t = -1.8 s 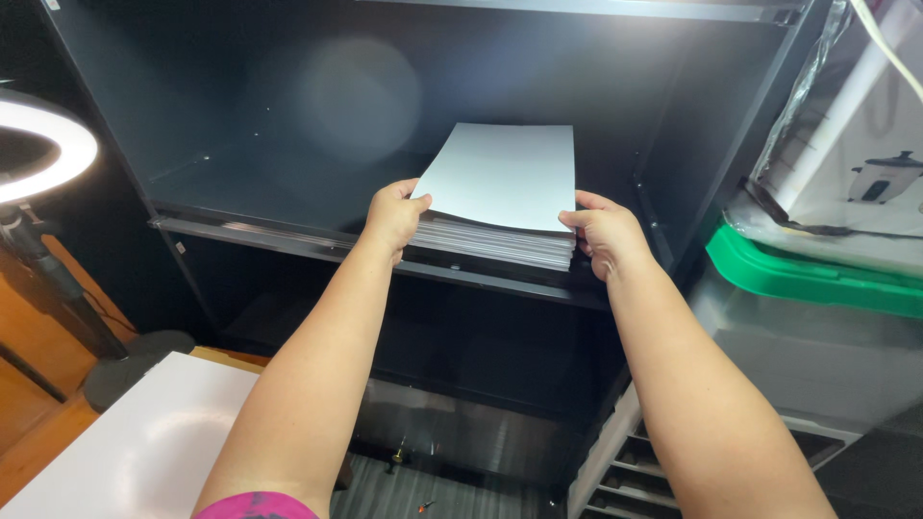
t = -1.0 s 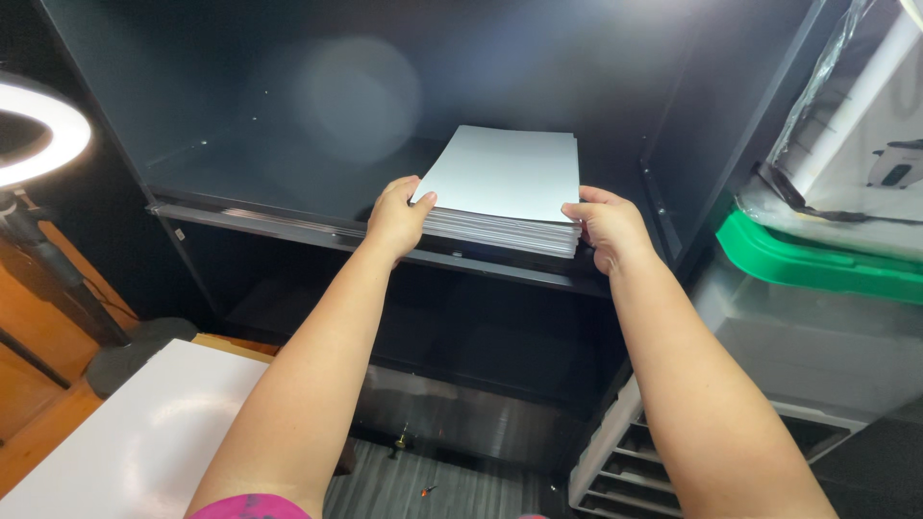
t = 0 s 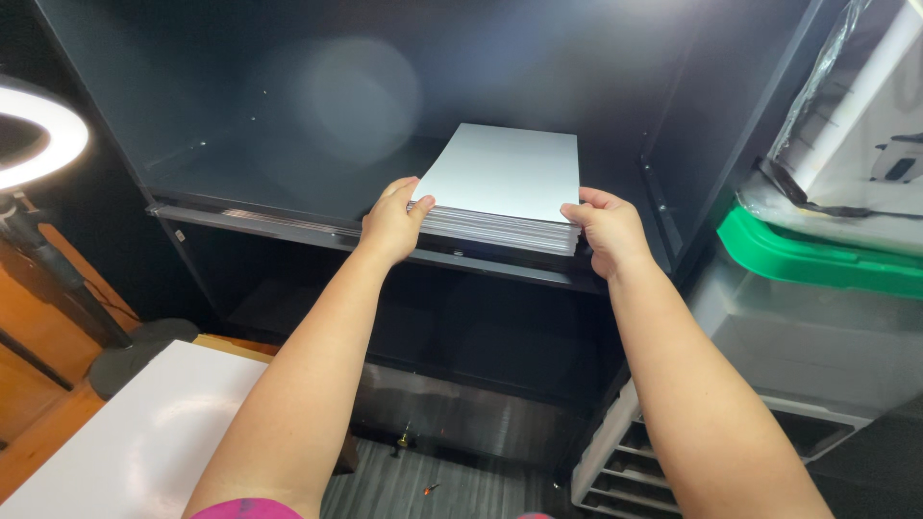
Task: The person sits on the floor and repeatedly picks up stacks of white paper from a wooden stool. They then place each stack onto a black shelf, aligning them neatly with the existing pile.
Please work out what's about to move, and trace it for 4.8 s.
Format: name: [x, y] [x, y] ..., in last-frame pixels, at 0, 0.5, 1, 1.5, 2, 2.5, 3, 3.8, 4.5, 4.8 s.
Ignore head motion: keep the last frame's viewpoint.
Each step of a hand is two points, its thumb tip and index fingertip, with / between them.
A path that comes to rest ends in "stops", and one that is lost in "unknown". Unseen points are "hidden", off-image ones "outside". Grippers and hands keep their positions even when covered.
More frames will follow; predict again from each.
thin stack of white paper: [506, 169] [480, 177] stops
thin stack of white paper: [137, 444] [137, 444] [137, 444] [137, 444] [137, 444] [137, 444] [137, 444] [137, 444] outside outside
left hand: [431, 196]/[417, 189] [480, 229]/[476, 197] [492, 264]/[486, 205] [368, 393]/[347, 338] outside outside outside outside outside outside
right hand: [560, 212]/[573, 191] [554, 216]/[555, 202] [554, 221]/[552, 214] [559, 223]/[554, 219] [478, 260]/[475, 260] [279, 434]/[269, 426] outside/[193, 490] outside/[194, 494] stops

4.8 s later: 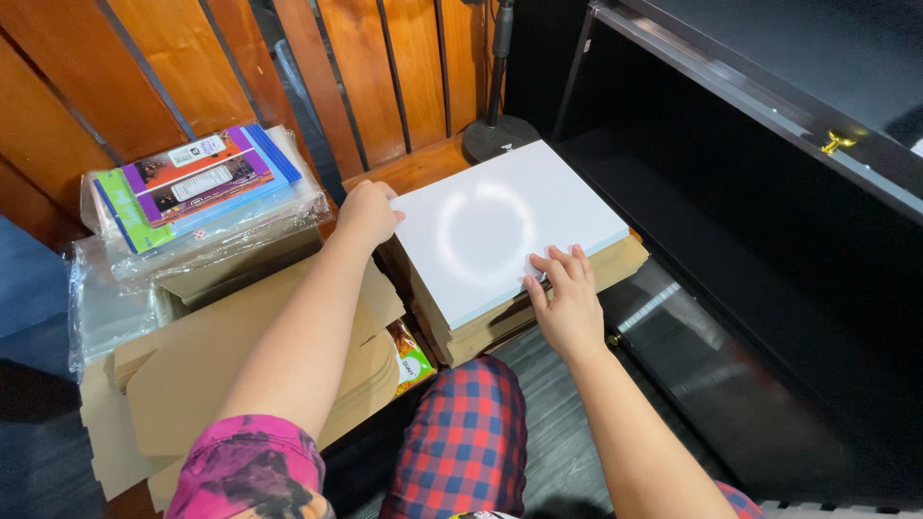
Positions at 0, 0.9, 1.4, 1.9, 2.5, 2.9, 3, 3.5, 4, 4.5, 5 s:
thin stack of white paper: [506, 226] [509, 223] [506, 235] [508, 230] [512, 228] [513, 227] [513, 225] [549, 191] [777, 118] outside outside
left hand: [399, 215]/[391, 201] [407, 203]/[397, 197] [411, 250]/[398, 247] [426, 280]/[415, 273] [439, 275]/[422, 255] [440, 272]/[422, 253] [441, 269]/[424, 249] [459, 246]/[446, 199] [603, 179]/[601, 124] outside outside
right hand: [526, 280]/[533, 263] [538, 279]/[566, 260] [569, 268]/[577, 260] [576, 264]/[582, 243] [569, 297]/[580, 278] [566, 300]/[577, 282] [568, 299]/[581, 279] [610, 274]/[625, 241] [843, 274]/[873, 206] outside outside

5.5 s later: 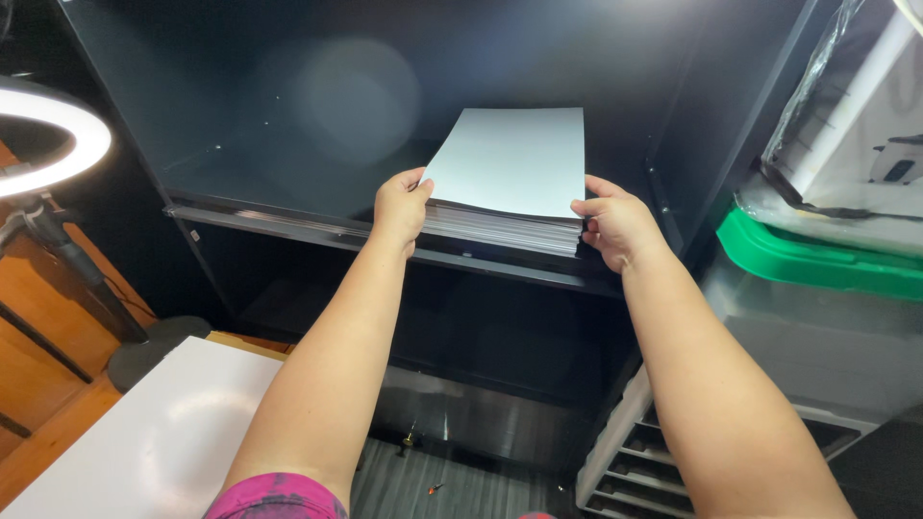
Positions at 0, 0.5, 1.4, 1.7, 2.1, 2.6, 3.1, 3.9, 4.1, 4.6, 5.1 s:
left hand: [433, 178]/[426, 170] [433, 185]/[426, 177] [432, 190]/[424, 185] [434, 193]/[425, 187] [433, 192]/[425, 186] [455, 205]/[454, 201] [456, 218]/[456, 205] [183, 500]/[180, 475] outside/[139, 508] outside/[154, 518] outside/[152, 518]
right hand: [565, 204]/[576, 178] [562, 209]/[578, 184] [568, 212]/[581, 192] [568, 213]/[581, 192] [571, 215]/[579, 194] [565, 219]/[568, 212] [567, 221]/[570, 213] [476, 281]/[473, 278] [394, 336]/[391, 332] [268, 452]/[261, 440] [217, 508]/[208, 470]

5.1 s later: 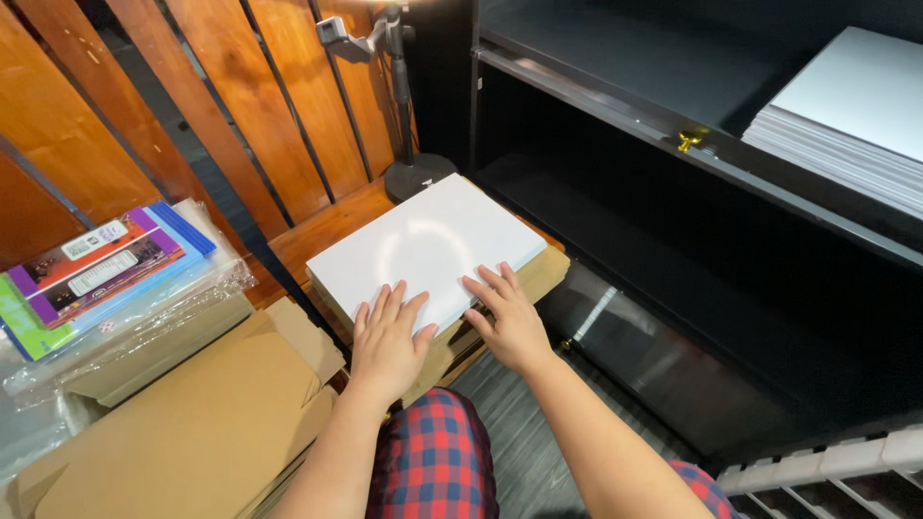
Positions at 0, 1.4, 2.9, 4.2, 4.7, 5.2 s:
thin stack of white paper: [427, 255] [427, 255] [428, 258] [427, 255] [409, 253] [421, 259]
left hand: [435, 324]/[424, 296] [346, 282]/[342, 272] [310, 233]/[316, 228] [340, 247]/[333, 238] [332, 279]/[306, 267] [358, 329]/[344, 319]
right hand: [466, 311]/[465, 281] [460, 313]/[464, 285] [460, 313]/[466, 283] [464, 311]/[475, 282] [470, 302]/[474, 290] [493, 311]/[506, 287]

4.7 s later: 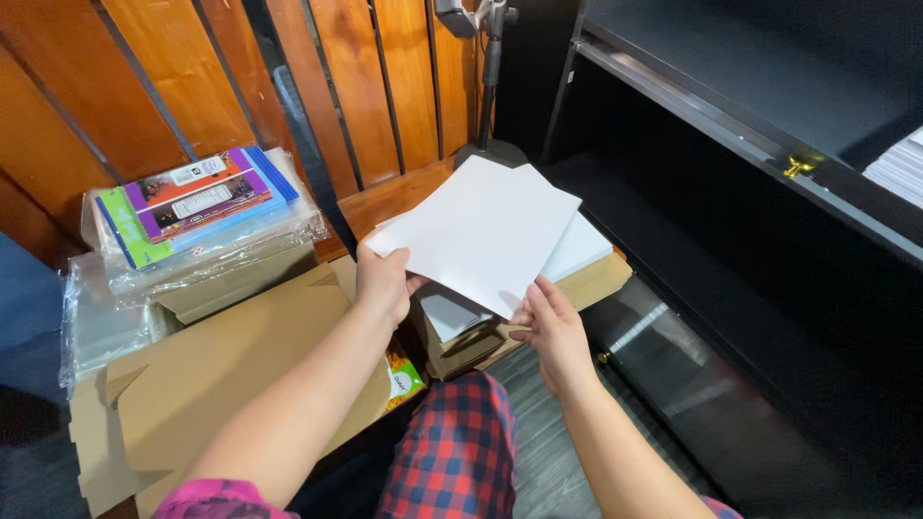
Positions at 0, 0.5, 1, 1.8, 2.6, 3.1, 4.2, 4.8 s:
thin stack of white paper: [483, 234] [494, 242] [500, 241] [499, 241] [505, 237] [652, 152] outside outside
left hand: [405, 246]/[380, 231] [423, 298]/[409, 287] [434, 304]/[419, 296] [435, 303]/[417, 289] [436, 292]/[421, 270] [533, 223]/[521, 183] outside outside
right hand: [535, 292]/[538, 282] [553, 306]/[568, 286] [564, 301]/[573, 293] [566, 306]/[567, 296] [571, 299]/[582, 280] [739, 256]/[755, 221] outside outside

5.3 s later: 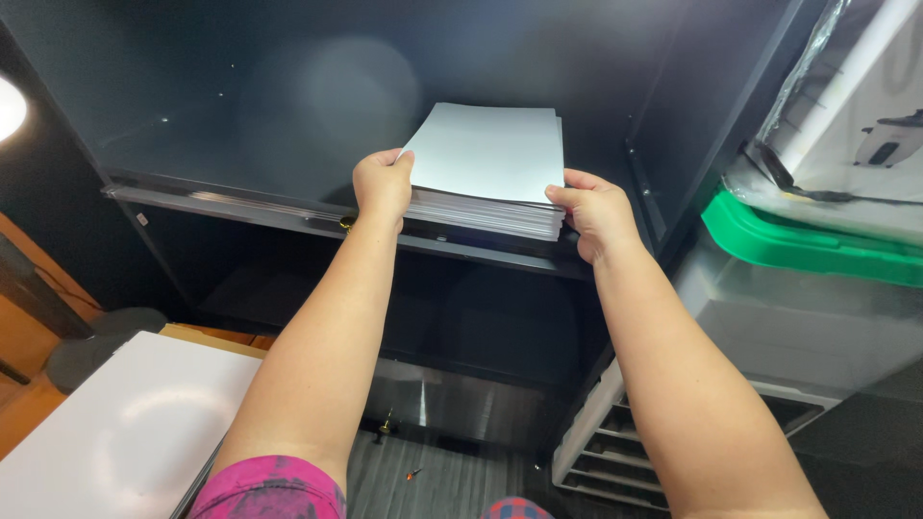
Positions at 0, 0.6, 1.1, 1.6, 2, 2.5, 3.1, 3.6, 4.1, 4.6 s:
left hand: [408, 155]/[402, 157] [410, 158]/[403, 159] [410, 159]/[404, 160] [413, 161]/[407, 162] [415, 163]/[409, 164] [417, 170]/[405, 157] [431, 187]/[410, 164] [421, 203]/[408, 185] [163, 474]/[147, 452] outside
right hand: [539, 193]/[555, 172] [539, 196]/[553, 176] [540, 195]/[554, 178] [545, 202]/[560, 184] [544, 201]/[561, 181] [538, 208]/[564, 181] [535, 209]/[555, 188] [535, 210]/[552, 197] [438, 279]/[444, 276] [255, 444]/[247, 436]

